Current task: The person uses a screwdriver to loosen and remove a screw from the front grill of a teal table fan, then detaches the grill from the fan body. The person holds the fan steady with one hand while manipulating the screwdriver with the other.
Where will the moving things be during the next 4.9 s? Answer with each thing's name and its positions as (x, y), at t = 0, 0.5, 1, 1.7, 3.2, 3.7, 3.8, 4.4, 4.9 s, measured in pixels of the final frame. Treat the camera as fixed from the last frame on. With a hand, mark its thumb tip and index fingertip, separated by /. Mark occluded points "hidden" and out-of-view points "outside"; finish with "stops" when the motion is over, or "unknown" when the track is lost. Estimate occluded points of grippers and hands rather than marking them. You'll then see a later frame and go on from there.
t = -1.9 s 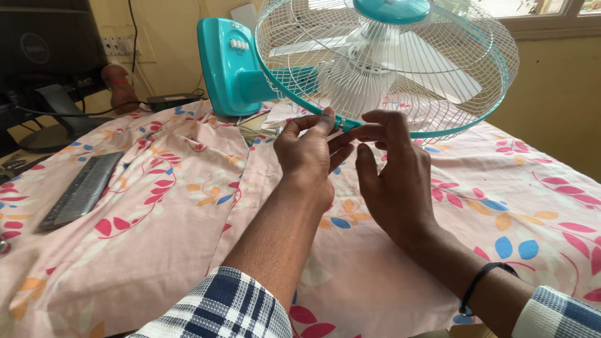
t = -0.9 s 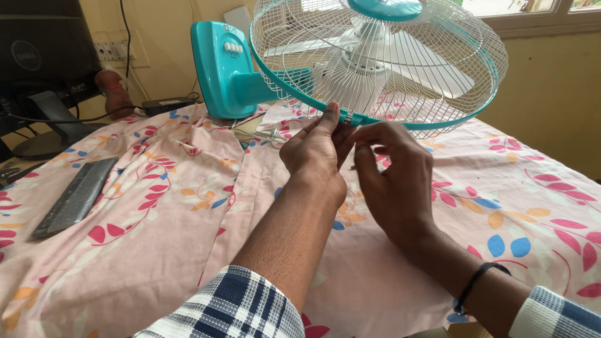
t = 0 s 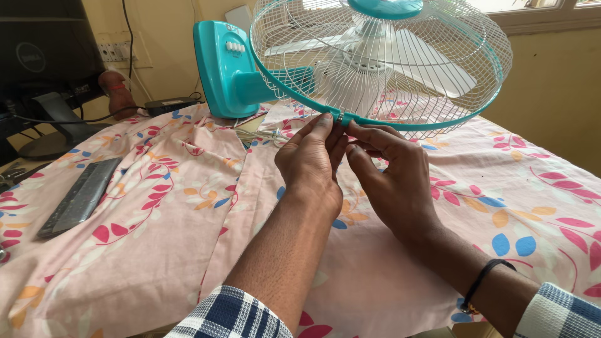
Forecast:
yellow screwdriver: hidden hidden hidden (408, 166) (369, 129) (371, 131) (372, 132) (365, 137) (374, 137)
left hand: (325, 116)/(327, 116) (330, 115)/(333, 114) (314, 106)/(316, 115) (303, 97)/(310, 104) (307, 80)/(313, 92) (309, 84)/(315, 92) (313, 88)/(318, 97) (310, 96)/(315, 105) (311, 99)/(312, 106)
right hand: (352, 147)/(352, 123) (351, 147)/(345, 128) (352, 156)/(349, 139) (409, 177)/(423, 183) (393, 136)/(376, 136) (391, 130)/(375, 152) (384, 136)/(371, 142) (376, 131)/(366, 156) (372, 137)/(376, 139)

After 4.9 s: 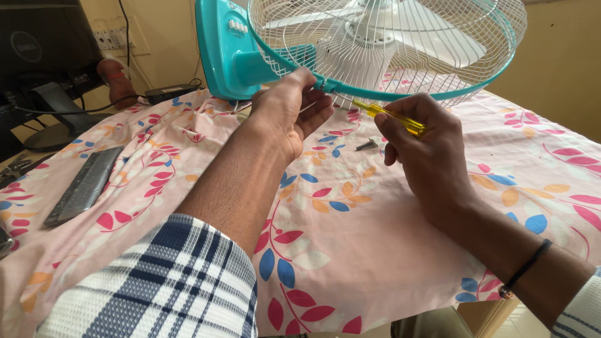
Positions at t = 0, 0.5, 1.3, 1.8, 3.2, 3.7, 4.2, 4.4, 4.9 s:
yellow screwdriver: (377, 112) (363, 112) (371, 95) (365, 111) (356, 97) (342, 90) (339, 96) (335, 106) (334, 109)
left hand: (311, 75)/(313, 83) (304, 75)/(306, 87) (307, 65)/(310, 75) (307, 64)/(314, 73) (296, 57)/(302, 65) (277, 50)/(285, 56) (272, 58)/(281, 65) (271, 71)/(276, 75) (275, 69)/(279, 74)
right hand: (375, 112)/(380, 114) (372, 99)/(362, 129) (373, 96)/(380, 96) (376, 93)/(373, 115) (364, 85)/(346, 110) (349, 88)/(349, 93) (340, 104)/(338, 100) (339, 112)/(338, 106) (338, 117)/(337, 107)

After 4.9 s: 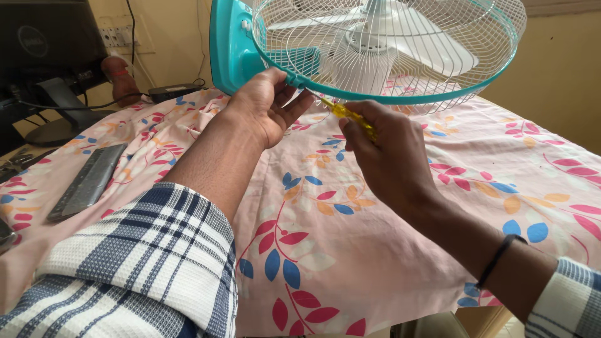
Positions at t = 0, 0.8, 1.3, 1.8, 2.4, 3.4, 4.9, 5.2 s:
yellow screwdriver: (342, 112) (347, 102) (347, 99) (350, 103) (371, 106) (368, 111) (369, 107) (369, 113)
left hand: (283, 71)/(287, 76) (289, 65)/(295, 71) (293, 64)/(299, 71) (297, 58)/(302, 67) (313, 63)/(316, 74) (312, 72)/(312, 84) (312, 79)/(316, 90) (311, 81)/(317, 91)
right hand: (346, 120)/(345, 109) (352, 113)/(350, 93) (351, 110)/(348, 95) (362, 94)/(338, 115) (373, 111)/(377, 117) (369, 115)/(374, 117) (370, 100)/(379, 112) (375, 90)/(374, 135)

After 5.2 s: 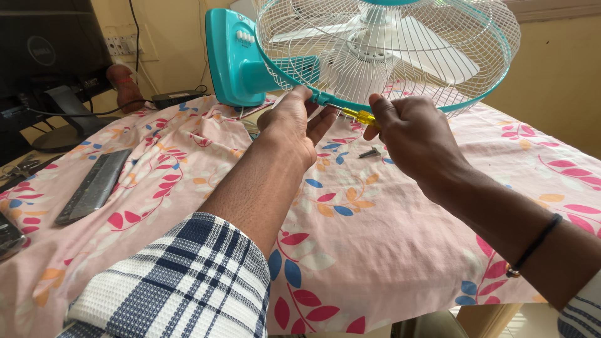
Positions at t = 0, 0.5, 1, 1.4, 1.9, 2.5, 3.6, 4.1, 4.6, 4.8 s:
yellow screwdriver: (365, 117) (375, 112) (374, 108) (379, 118) (381, 104) (379, 123) (376, 116) (382, 102) (374, 120) (377, 115)
left hand: (309, 86)/(314, 96) (314, 77)/(319, 90) (315, 80)/(319, 91) (319, 75)/(324, 89) (317, 78)/(322, 93) (318, 81)/(324, 93) (320, 76)/(323, 89) stops
right hand: (371, 95)/(370, 140) (375, 121)/(389, 115) (382, 112)/(382, 118) (364, 127)/(398, 116) (381, 109)/(391, 102) (367, 137)/(395, 111) (366, 124)/(387, 121) (384, 104)/(387, 99) (378, 107)/(379, 123) (371, 126)/(387, 120)

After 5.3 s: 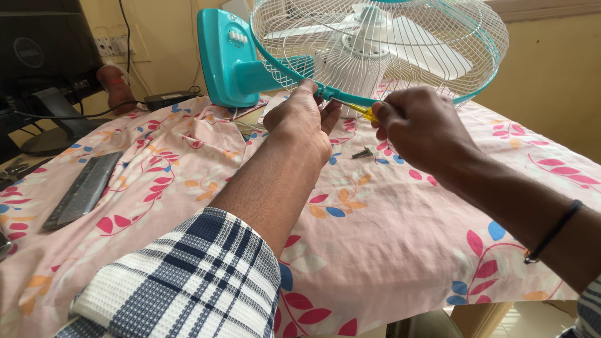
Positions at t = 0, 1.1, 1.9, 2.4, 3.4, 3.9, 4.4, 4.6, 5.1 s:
yellow screwdriver: (371, 114) (370, 115) (371, 115) (375, 108) (382, 92) (379, 106) (376, 102) (380, 97) (377, 102)
left hand: (313, 78)/(317, 94) (316, 76)/(319, 89) (316, 82)/(321, 92) (314, 81)/(312, 86) (328, 73)/(326, 74) (320, 73)/(319, 69) (313, 77)/(314, 74) (315, 71)/(318, 69) (317, 72)/(311, 69)
right hand: (374, 107)/(374, 127) (372, 102)/(372, 128) (370, 98)/(368, 134) (369, 116)/(385, 106) (386, 93)/(389, 91) (379, 88)/(376, 124) (371, 113)/(387, 105) (381, 104)/(391, 94) (379, 93)/(376, 107)

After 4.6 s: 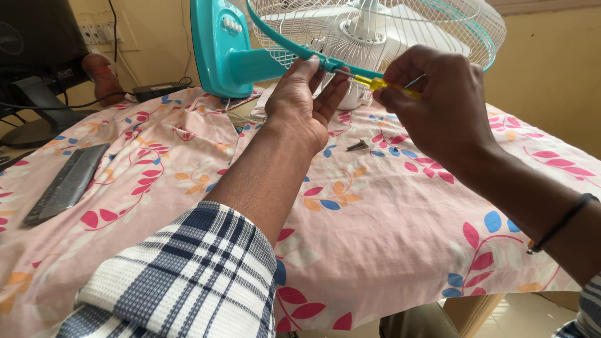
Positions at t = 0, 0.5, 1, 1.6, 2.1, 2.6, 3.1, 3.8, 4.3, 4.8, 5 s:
yellow screwdriver: (378, 84) (375, 90) (379, 88) (376, 98) (377, 88) (372, 90) (376, 94) (368, 92) (376, 86) (369, 97) (371, 93)
left hand: (312, 57)/(315, 56) (313, 58)/(308, 56) (314, 61)/(310, 57) (316, 60)/(310, 58) (313, 66)/(312, 68) (312, 67)/(312, 70) (311, 69)/(312, 73) (313, 66)/(311, 68) (310, 68)/(308, 72) (311, 62)/(311, 66) (312, 65)/(313, 68)
right hand: (379, 91)/(390, 81) (378, 80)/(374, 96) (377, 100)/(386, 89) (382, 89)/(374, 116) (377, 98)/(387, 89) (379, 88)/(384, 107) (375, 106)/(387, 94) (364, 89)/(386, 103) (377, 93)/(385, 88) (373, 73)/(362, 113) (366, 100)/(380, 102)

